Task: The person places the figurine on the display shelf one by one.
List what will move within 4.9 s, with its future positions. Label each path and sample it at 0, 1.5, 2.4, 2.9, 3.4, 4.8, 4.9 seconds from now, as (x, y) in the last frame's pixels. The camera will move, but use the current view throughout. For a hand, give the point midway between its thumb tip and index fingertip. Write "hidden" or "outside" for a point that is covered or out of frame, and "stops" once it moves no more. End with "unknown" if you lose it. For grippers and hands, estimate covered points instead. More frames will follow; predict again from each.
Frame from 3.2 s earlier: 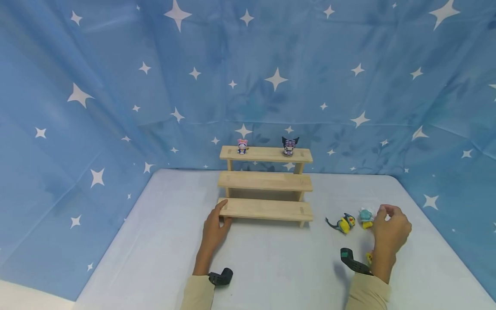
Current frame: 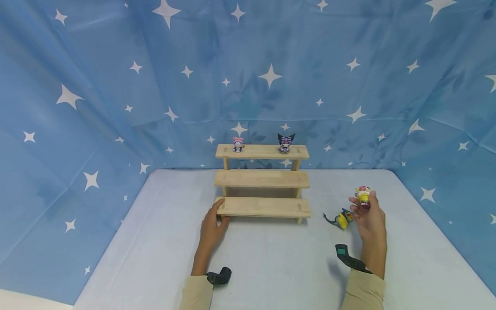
pink bear-hooded yellow figurine: (363, 196) (272, 179) (242, 170) stops
right hand: (371, 192) (272, 181) (244, 173) (242, 173) (242, 176) (243, 180) (243, 181)

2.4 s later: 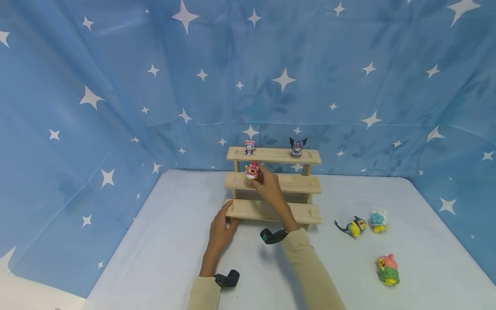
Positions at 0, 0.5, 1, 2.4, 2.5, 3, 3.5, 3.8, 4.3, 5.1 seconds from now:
right hand: (254, 176) (252, 176) (252, 179) (253, 183) (253, 184) (253, 183) (253, 183) (252, 181) (262, 184) (290, 191)

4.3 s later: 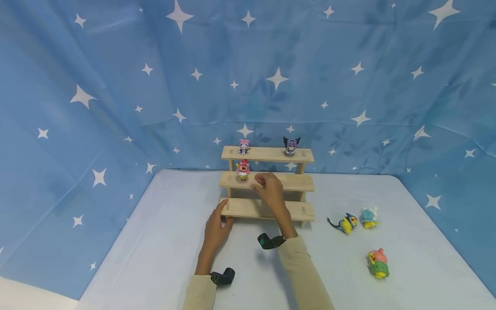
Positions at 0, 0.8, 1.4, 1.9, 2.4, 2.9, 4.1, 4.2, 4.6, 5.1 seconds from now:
yellow figurine with dark eared hood: (347, 224) (347, 224) (347, 224) (347, 224) (347, 224) (348, 221) (349, 221) (351, 219) (354, 214) (356, 207)
right hand: (257, 182) (284, 189) (331, 193) (343, 208) (356, 213) (356, 219) (353, 220) (356, 219) (360, 212) (360, 204)

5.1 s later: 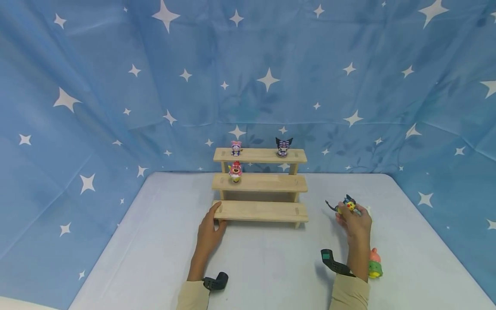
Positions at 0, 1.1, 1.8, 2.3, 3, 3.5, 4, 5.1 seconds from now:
yellow figurine with dark eared hood: (349, 207) (324, 182) (296, 179) (285, 177) stops
right hand: (354, 204) (327, 181) (298, 181) (288, 180) (286, 179) stops

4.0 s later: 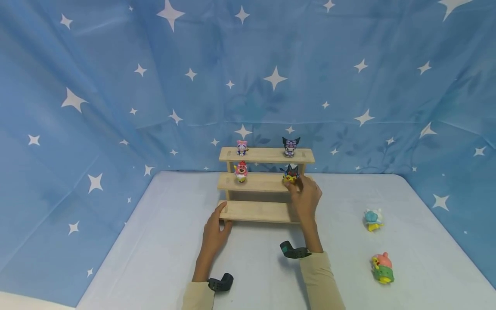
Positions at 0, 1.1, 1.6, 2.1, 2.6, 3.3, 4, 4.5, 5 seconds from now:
right hand: (294, 180) (292, 178) (293, 177) (293, 178) (294, 178) (297, 183) (304, 185) (319, 182) (341, 187)

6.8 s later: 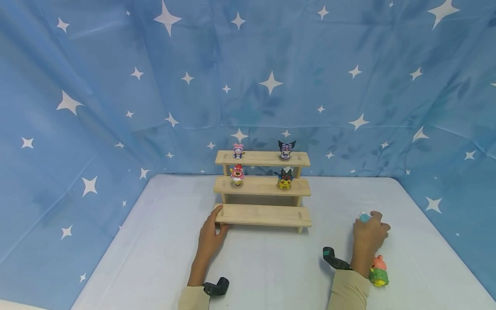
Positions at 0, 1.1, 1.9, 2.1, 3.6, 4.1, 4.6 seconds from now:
yellow figurine with white and teal costume: (366, 219) (369, 210) (361, 205) (362, 205) (338, 205) (310, 215) (277, 216)
right hand: (374, 218) (380, 209) (371, 201) (366, 202) (341, 202) (313, 211) (279, 217)

